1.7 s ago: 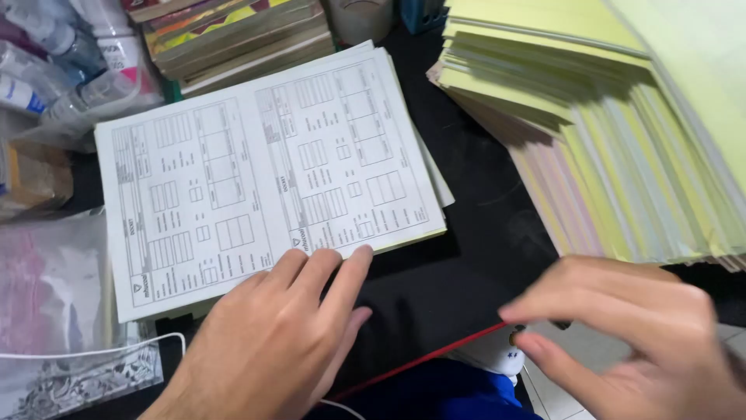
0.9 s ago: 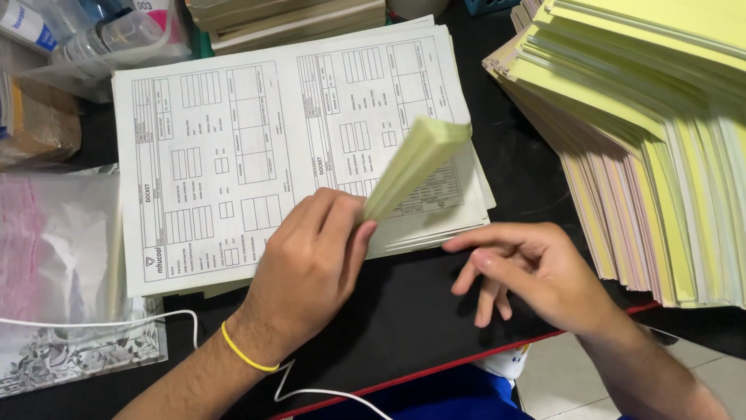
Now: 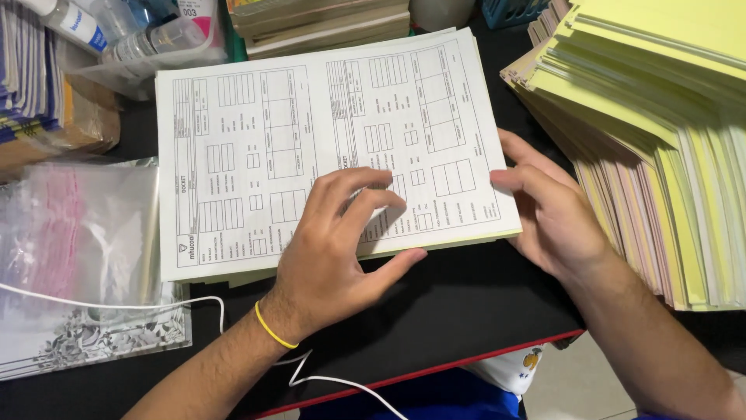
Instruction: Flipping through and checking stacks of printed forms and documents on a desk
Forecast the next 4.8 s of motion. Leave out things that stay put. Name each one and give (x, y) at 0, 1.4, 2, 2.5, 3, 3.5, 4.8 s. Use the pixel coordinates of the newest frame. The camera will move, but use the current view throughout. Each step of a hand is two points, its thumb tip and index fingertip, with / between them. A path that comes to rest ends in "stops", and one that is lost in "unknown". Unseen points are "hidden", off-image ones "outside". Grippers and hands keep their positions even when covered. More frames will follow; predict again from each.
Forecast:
bundle of white, green and yellow printed forms: (336, 154) (330, 158) (337, 153) (337, 149) (335, 146) (341, 145) (339, 137)
left hand: (422, 251)/(395, 207) (329, 184)/(332, 158) (371, 203)/(365, 186) (382, 209)/(340, 189) (381, 204)/(360, 162) (385, 205)/(383, 201) (370, 210)/(378, 216)
right hand: (494, 177)/(464, 132) (490, 186)/(470, 125) (498, 179)/(476, 128) (492, 181)/(476, 128) (477, 177)/(510, 101) (484, 168)/(470, 170) (497, 171)/(476, 171)

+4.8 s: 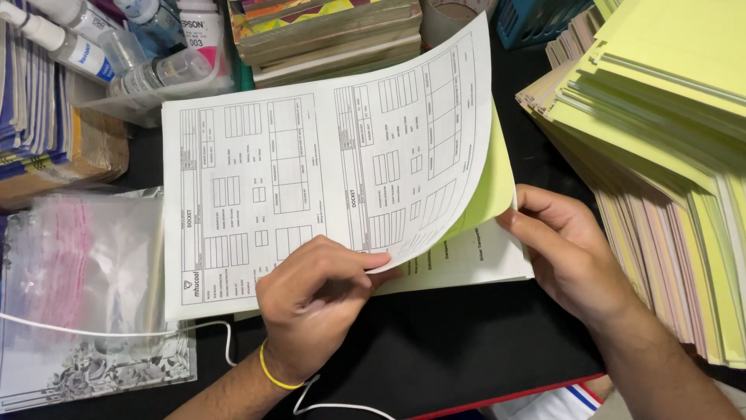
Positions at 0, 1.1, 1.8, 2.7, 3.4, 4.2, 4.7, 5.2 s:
left hand: (365, 262)/(371, 274) (363, 249)/(336, 199) (380, 239)/(375, 241) (348, 239)/(355, 214) (370, 232)/(357, 256) (346, 236)/(337, 199) (374, 257)/(390, 228) (374, 240)/(373, 243)
right hand: (502, 217)/(481, 214) (514, 235)/(484, 199) (510, 216)/(484, 181) (506, 235)/(503, 161) (506, 228)/(500, 167) (509, 230)/(510, 161) (499, 217)/(502, 165) (497, 218)/(478, 206)

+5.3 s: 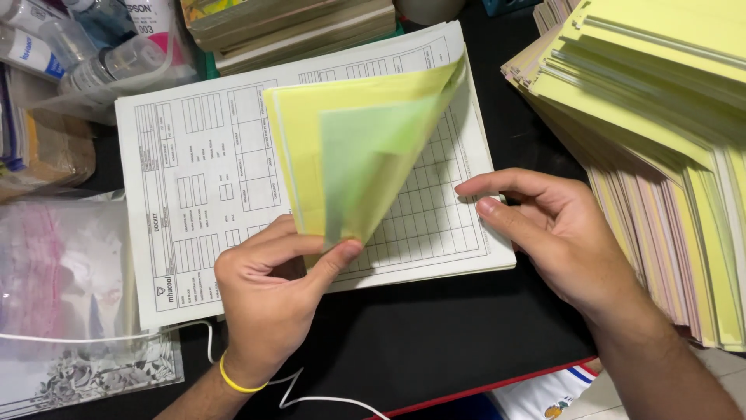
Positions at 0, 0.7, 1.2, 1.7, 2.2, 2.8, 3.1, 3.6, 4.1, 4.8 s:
left hand: (356, 244)/(338, 261) (354, 239)/(345, 231) (359, 239)/(338, 242) (357, 236)/(334, 248) (358, 237)/(331, 249) (397, 283)/(381, 220) (342, 242)/(367, 203) (357, 239)/(354, 235) (346, 234)/(332, 224) (393, 258)/(374, 210)
right hand: (478, 206)/(457, 196) (486, 202)/(463, 196) (481, 202)/(467, 207) (482, 202)/(490, 226) (482, 203)/(477, 214) (489, 204)/(454, 212) (491, 224)/(488, 133) (498, 198)/(469, 174) (470, 215)/(485, 150) (476, 216)/(494, 152)

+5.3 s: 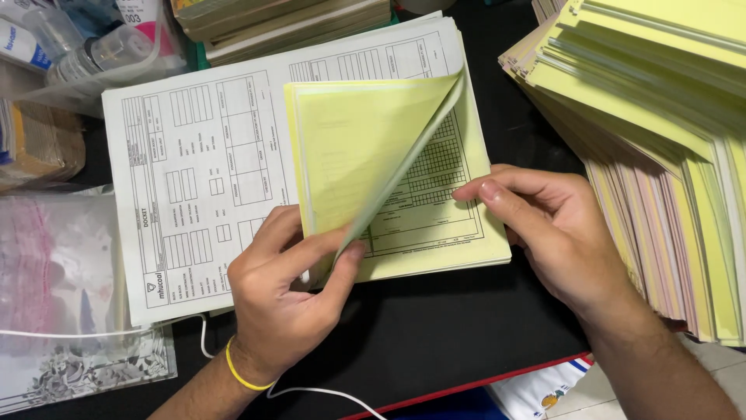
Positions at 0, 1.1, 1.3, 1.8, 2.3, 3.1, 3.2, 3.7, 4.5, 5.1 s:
left hand: (354, 241)/(354, 233) (319, 223)/(304, 212) (326, 231)/(343, 211) (321, 228)/(343, 198) (303, 236)/(346, 207) (317, 241)/(363, 221) (392, 272)/(361, 207) (403, 283)/(360, 208) (343, 240)/(349, 223) (399, 274)/(369, 228)
right hand: (482, 188)/(457, 197) (487, 192)/(469, 212) (476, 198)/(475, 219) (472, 224)/(472, 146) (475, 217)/(487, 143) (460, 211)/(481, 152) (458, 208)/(482, 155) (459, 203)/(487, 154) (486, 196)/(473, 153) (478, 200)/(466, 209)

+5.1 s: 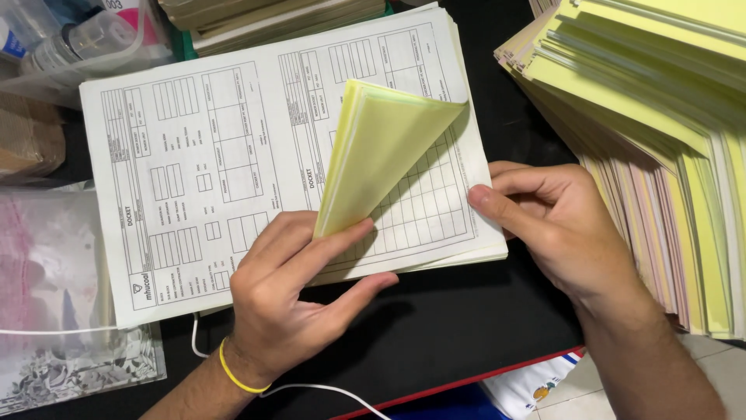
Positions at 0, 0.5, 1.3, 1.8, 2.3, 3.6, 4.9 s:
bundle of white, green and yellow printed forms: (284, 163) (284, 165) (286, 175) (265, 217) (379, 258) (471, 383) outside
left hand: (394, 272)/(362, 225) (391, 271)/(360, 225) (356, 242)/(344, 243) (324, 266)/(328, 263) outside outside/(306, 376) outside
right hand: (473, 196)/(461, 204) (469, 191)/(465, 214) (474, 184)/(475, 191) (492, 178)/(468, 209) (537, 275)/(523, 238) outside/(623, 376) outside

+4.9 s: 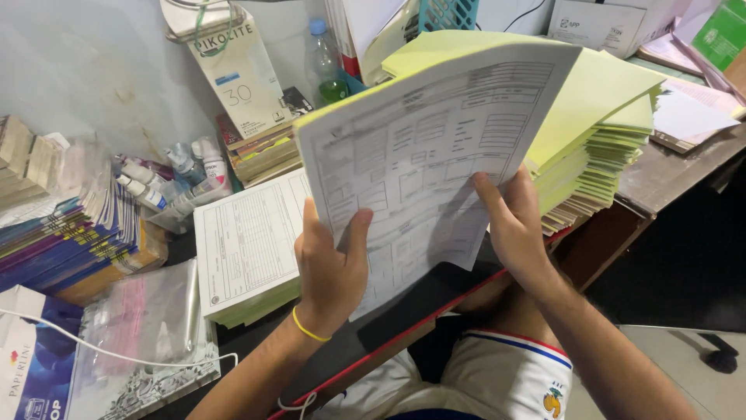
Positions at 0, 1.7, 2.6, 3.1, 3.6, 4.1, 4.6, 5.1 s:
bundle of white, green and yellow printed forms: (425, 181) (457, 231) (416, 229) (415, 228) (618, 115) (559, 54) (546, 66) (574, 10)
left hand: (363, 219)/(340, 202) (325, 301)/(292, 290) (326, 268)/(297, 263) (312, 255)/(300, 239) (476, 75)/(436, 49) (442, 40)/(427, 9) (435, 44)/(419, 33) outside
right hand: (482, 178)/(482, 154) (607, 208)/(618, 168) (512, 258)/(517, 238) (528, 247)/(533, 225) (714, 144)/(719, 134) (669, 38)/(671, 23) (664, 44)/(665, 27) outside

